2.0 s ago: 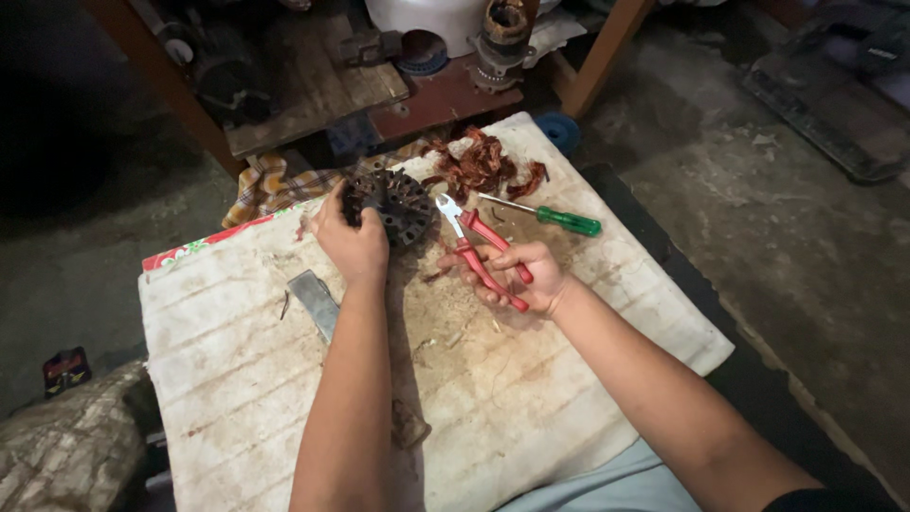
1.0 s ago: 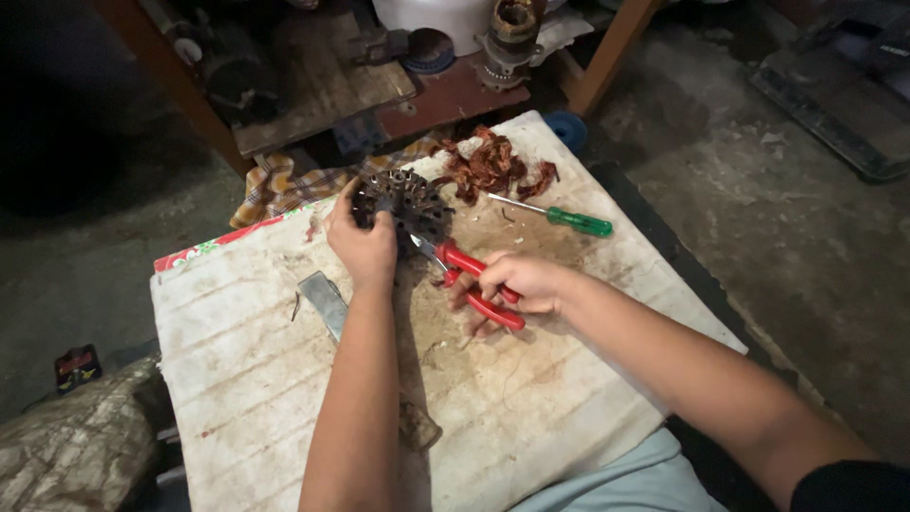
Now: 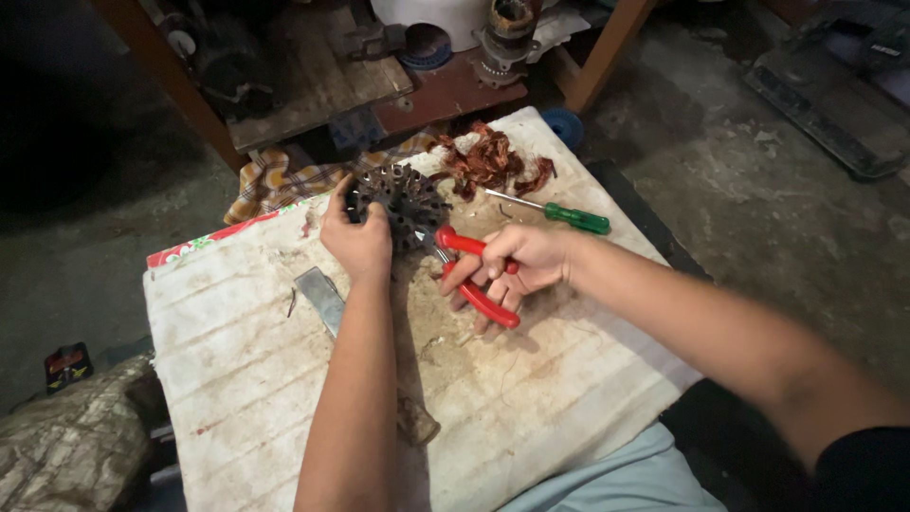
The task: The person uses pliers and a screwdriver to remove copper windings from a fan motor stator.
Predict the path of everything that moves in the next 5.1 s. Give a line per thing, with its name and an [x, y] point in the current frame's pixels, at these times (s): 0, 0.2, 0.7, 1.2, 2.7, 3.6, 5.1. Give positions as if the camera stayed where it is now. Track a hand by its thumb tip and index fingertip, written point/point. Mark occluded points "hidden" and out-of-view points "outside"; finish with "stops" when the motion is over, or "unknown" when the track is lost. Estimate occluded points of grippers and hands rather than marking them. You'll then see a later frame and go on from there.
red-handled cutting pliers: [465, 265] [467, 260] [463, 249] [461, 287] [491, 312] stops
green-handled screwdriver: [550, 210] [550, 210] [550, 210] [550, 210] [474, 225] [474, 227] [498, 236]
right hand: [498, 269]/[448, 292] [499, 258]/[449, 288] [468, 254]/[449, 277] [499, 318]/[481, 306] [484, 242]/[476, 212] [483, 241]/[476, 223] [506, 250]/[494, 232]

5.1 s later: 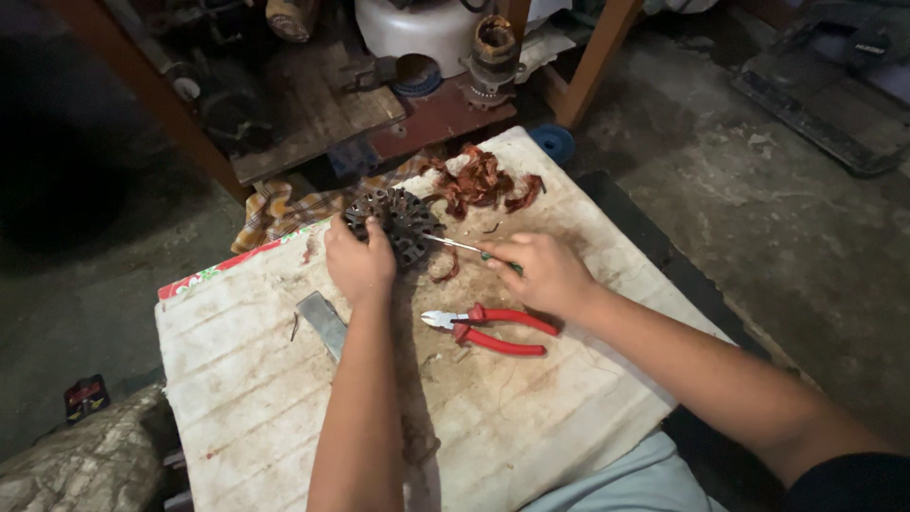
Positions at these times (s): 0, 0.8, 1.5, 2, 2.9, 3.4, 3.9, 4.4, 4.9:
red-handled cutting pliers: [485, 327] [485, 327] [485, 327] [485, 327] [485, 327] [485, 327] [478, 332] [467, 253] [467, 257]
green-handled screwdriver: [482, 253] [474, 259] [470, 263] [465, 254] [451, 247] [461, 272] [499, 255] stops
right hand: [492, 267]/[479, 250] [487, 273]/[474, 258] [467, 269]/[455, 252] [480, 270]/[455, 250] [480, 254]/[445, 238] [485, 293]/[463, 263] [488, 367]/[485, 305] [488, 280]/[457, 262] [472, 293]/[468, 277]

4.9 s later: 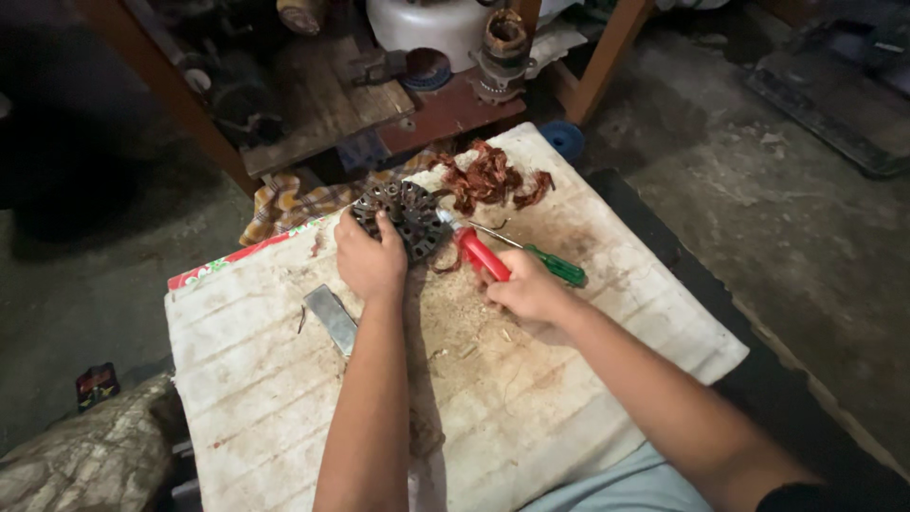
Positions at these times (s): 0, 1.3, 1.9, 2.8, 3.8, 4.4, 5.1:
right hand: [482, 285]/[478, 270] [473, 287]/[494, 278] [507, 270]/[496, 252] [500, 274]/[491, 255] [492, 250]/[483, 254] [474, 273]/[488, 276] [515, 260]/[503, 229]

